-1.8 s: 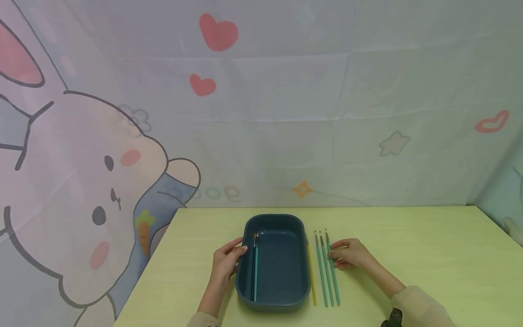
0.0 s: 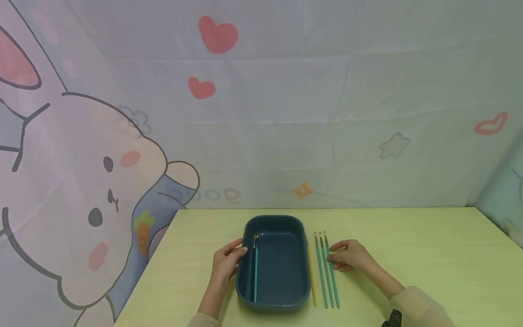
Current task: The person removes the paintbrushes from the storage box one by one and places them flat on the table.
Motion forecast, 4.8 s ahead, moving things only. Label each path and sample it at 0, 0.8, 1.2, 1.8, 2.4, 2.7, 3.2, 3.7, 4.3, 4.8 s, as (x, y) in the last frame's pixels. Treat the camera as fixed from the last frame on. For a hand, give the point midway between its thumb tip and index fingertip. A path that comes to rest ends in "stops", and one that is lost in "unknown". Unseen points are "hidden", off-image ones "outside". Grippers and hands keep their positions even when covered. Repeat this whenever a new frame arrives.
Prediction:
right hand: (323, 249) (319, 241) (313, 234) (298, 227) (278, 227) (272, 229) (264, 241) (258, 248) (256, 252) (256, 254)

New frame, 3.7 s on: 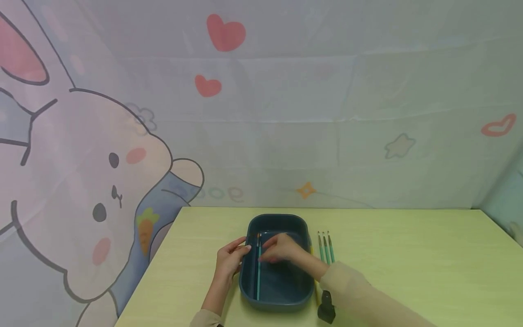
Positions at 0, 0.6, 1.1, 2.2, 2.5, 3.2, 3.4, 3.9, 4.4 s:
teal paintbrush: (259, 267) (259, 267) (259, 267) (261, 268) (262, 267) (265, 267) (265, 267) (265, 264) (267, 261)

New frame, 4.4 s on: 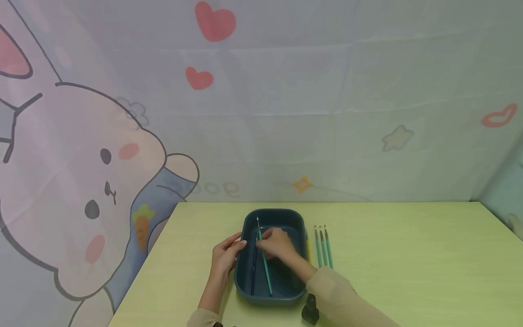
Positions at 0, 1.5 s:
teal paintbrush: (264, 256) (264, 238)
right hand: (258, 236) (259, 220)

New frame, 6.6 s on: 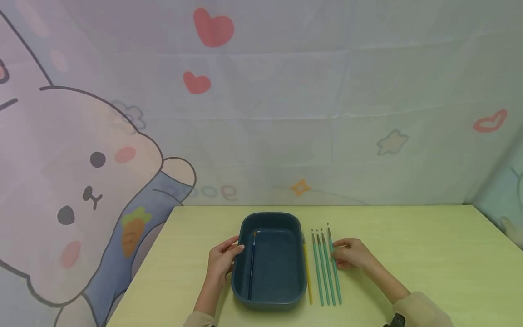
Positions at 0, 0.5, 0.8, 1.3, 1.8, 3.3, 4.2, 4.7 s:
right hand: (326, 245) (326, 247) (326, 248) (326, 249) (325, 249) (325, 245) (298, 228) (279, 228)

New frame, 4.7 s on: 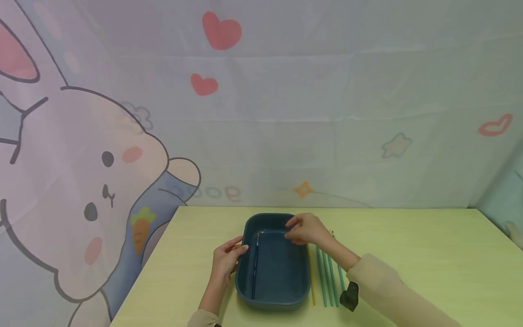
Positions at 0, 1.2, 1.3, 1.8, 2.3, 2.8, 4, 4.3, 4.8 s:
right hand: (283, 228) (255, 243) (254, 244) (254, 247) (255, 251) (255, 252) (255, 250) (255, 248) (254, 245)

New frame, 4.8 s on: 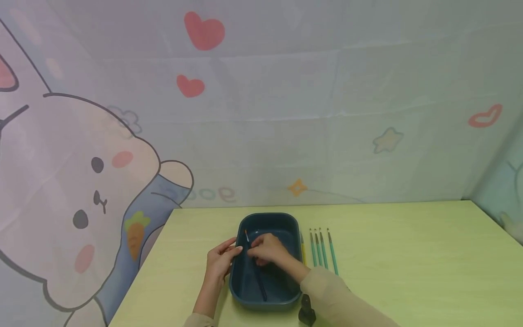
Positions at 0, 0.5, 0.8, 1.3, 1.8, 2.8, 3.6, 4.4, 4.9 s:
dark blue paintbrush: (255, 265) (256, 264) (258, 260) (266, 256) (277, 252) (297, 253) (309, 256) (321, 260) (329, 260)
right hand: (249, 246) (250, 244) (252, 239) (261, 234) (270, 231) (288, 232) (300, 233) (312, 239) (320, 240)

